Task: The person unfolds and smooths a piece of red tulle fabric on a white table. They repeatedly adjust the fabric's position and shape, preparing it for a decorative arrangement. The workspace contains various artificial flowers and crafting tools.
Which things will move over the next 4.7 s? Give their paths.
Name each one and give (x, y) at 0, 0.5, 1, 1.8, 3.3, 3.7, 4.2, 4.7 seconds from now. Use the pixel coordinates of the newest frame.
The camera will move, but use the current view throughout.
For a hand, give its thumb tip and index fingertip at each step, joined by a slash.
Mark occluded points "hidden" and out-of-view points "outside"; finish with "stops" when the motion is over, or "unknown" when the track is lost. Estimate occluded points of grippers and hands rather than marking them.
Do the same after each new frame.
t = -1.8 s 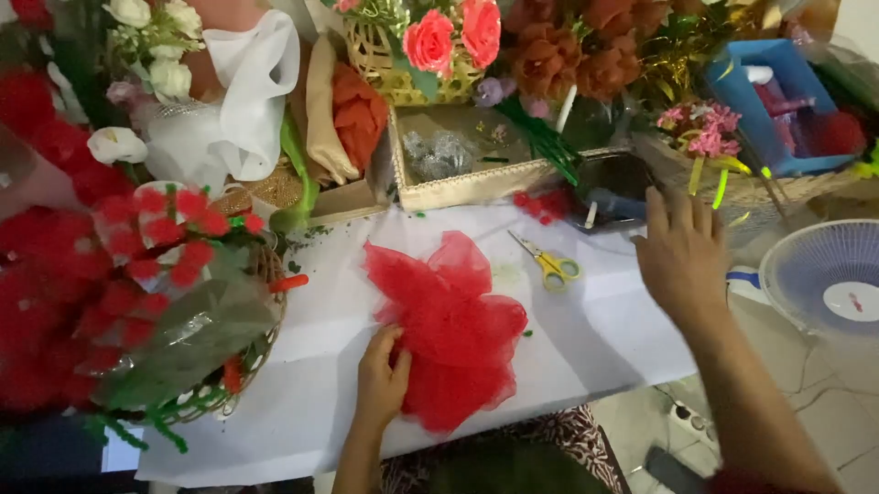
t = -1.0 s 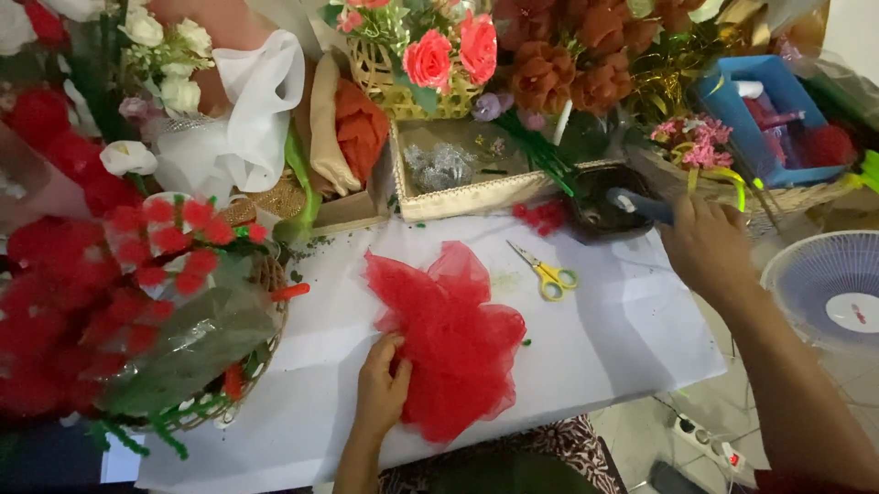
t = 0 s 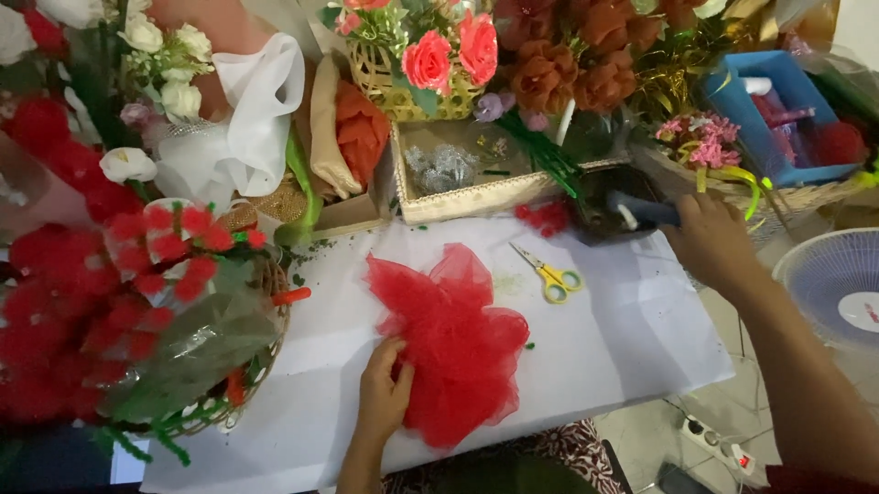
red tulle fabric: (453, 343) (453, 343) (448, 341) (443, 345) (480, 431) (520, 480) (545, 446) (599, 379)
left hand: (406, 362)/(413, 339) (406, 362)/(412, 341) (388, 357)/(406, 345) (385, 351)/(396, 333) (258, 472)/(278, 429) outside outside/(497, 397) (386, 430)/(398, 411)
right hand: (661, 226)/(675, 212) (661, 232)/(665, 208) (656, 273)/(664, 262) (547, 300)/(544, 271) (755, 426)/(718, 381) outside/(511, 381) (593, 395)/(552, 379) (706, 342)/(676, 298)

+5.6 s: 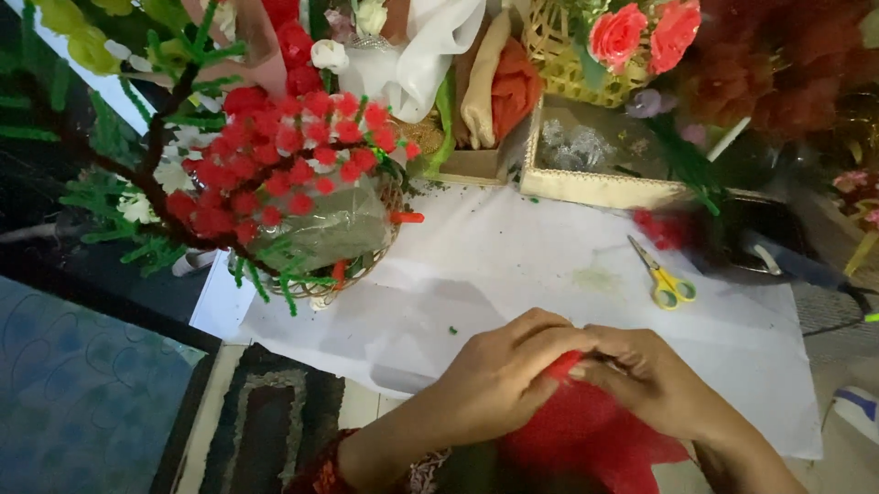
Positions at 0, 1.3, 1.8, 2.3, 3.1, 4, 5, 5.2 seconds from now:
red tulle fabric: (584, 432) (561, 393) (435, 370) (601, 380) (562, 359) (542, 343) (540, 262) (529, 273)
left hand: (562, 371)/(596, 346) (507, 366)/(549, 367) (266, 319)/(317, 281) (523, 318)/(543, 296) (548, 324)/(590, 287) (481, 277)/(508, 284) (521, 313)/(541, 280) (525, 312)/(525, 256)
right hand: (575, 368)/(555, 348) (587, 377)/(552, 315) unknown

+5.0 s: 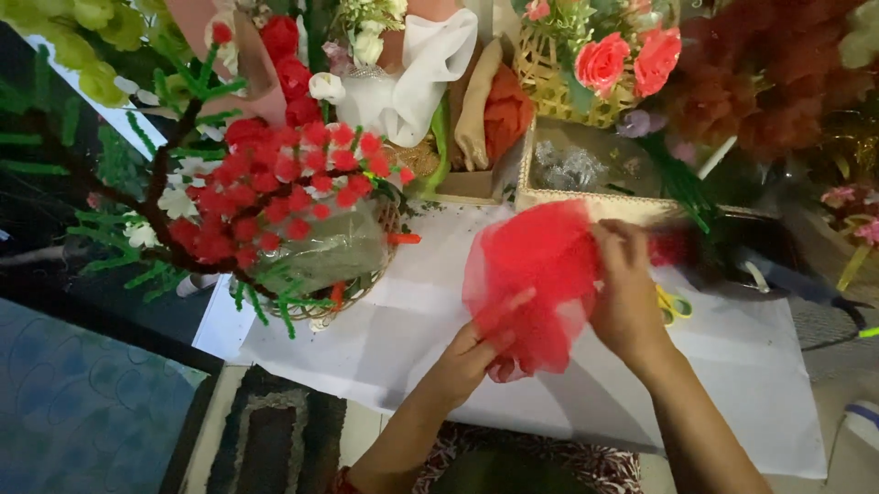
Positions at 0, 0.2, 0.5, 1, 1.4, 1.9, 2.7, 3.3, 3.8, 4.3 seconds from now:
red tulle fabric: (533, 281) (523, 293) (531, 282) (539, 295) (533, 315) (526, 317) (525, 319) (523, 317) (559, 357) (571, 385)
left hand: (515, 332)/(534, 299) (518, 331)/(518, 276) (552, 358)/(561, 304) (506, 319)/(498, 266) (473, 289)/(472, 267) (460, 241)/(427, 199) (470, 244)/(452, 214) (524, 464)/(543, 440) (519, 402)/(536, 336) (421, 349)/(425, 339)
right hand: (589, 277)/(587, 228) (572, 308)/(574, 267) (546, 368)/(561, 326) (592, 379)/(582, 374) (574, 427)/(575, 422) (572, 430)/(559, 405) (570, 433)/(550, 403) (587, 408)/(573, 392) (629, 429)/(597, 423) (814, 379)/(801, 360)

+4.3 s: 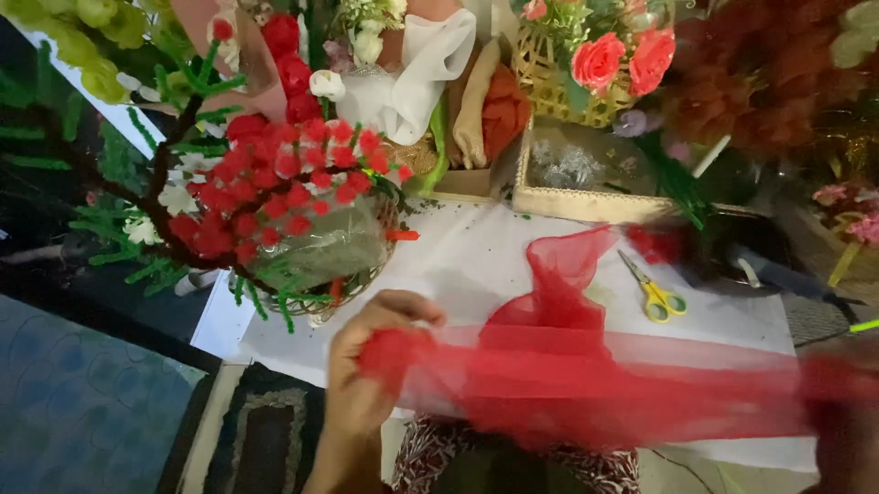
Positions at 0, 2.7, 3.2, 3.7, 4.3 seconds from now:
red tulle fabric: (563, 377) (616, 346) (611, 352) (595, 378) (528, 393)
left hand: (415, 342)/(419, 331) (435, 274)/(451, 251) (408, 243)/(439, 237) (420, 319)/(443, 321) (484, 379)/(502, 365)

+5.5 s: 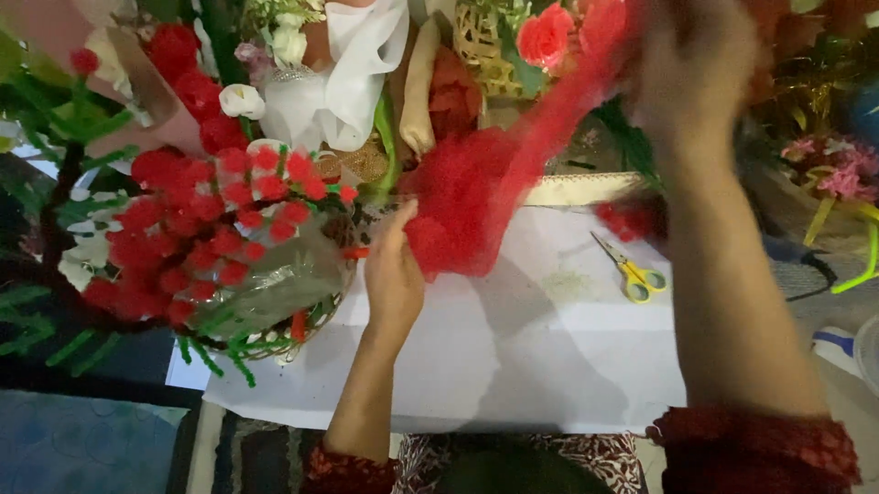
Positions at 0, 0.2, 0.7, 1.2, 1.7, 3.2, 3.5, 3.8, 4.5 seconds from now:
red tulle fabric: (481, 185) (505, 197) (497, 272) (467, 263) (480, 247) (481, 261) (483, 262) (494, 267) (499, 285)
left hand: (405, 246)/(415, 207) (388, 284)/(411, 261) (398, 393)/(406, 361) (488, 349)/(484, 331) (495, 357)/(495, 342) (493, 352)/(479, 338) (484, 349)/(481, 333) (455, 334)/(461, 333) (463, 296)/(454, 259)
right hand: (655, 11)/(635, 15) (804, 133)/(788, 126) (678, 414)/(655, 374) (480, 276)/(482, 238) (504, 131)/(491, 111) (485, 244)/(485, 210) (522, 261)/(512, 230) (575, 316)/(564, 295) (635, 326)/(636, 296)

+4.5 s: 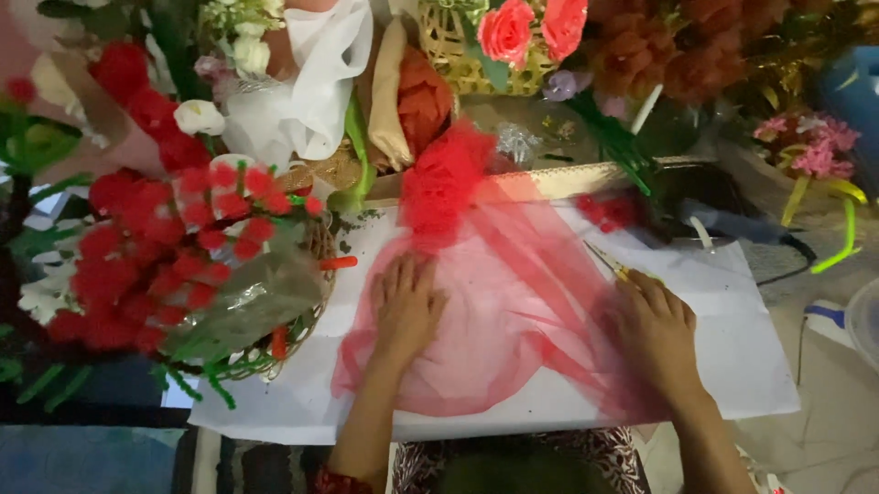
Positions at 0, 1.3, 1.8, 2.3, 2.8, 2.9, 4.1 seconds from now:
red tulle fabric: (481, 281) (493, 281) (481, 277) (477, 263) (470, 272) (472, 272) (450, 265)
yellow-handled scissors: (618, 270) hidden (692, 325) stops
left hand: (445, 295)/(433, 258) (414, 264)/(401, 237) (462, 293)/(442, 252) (444, 284)/(435, 253) (448, 294)/(441, 272) (449, 296)/(440, 285) (446, 283)/(428, 250)
right hand: (618, 313)/(618, 282) (658, 282)/(663, 272) (543, 293)/(549, 256) (530, 265)/(539, 227) (450, 229)/(448, 216) (451, 208)/(450, 203) (476, 139)/(488, 140)

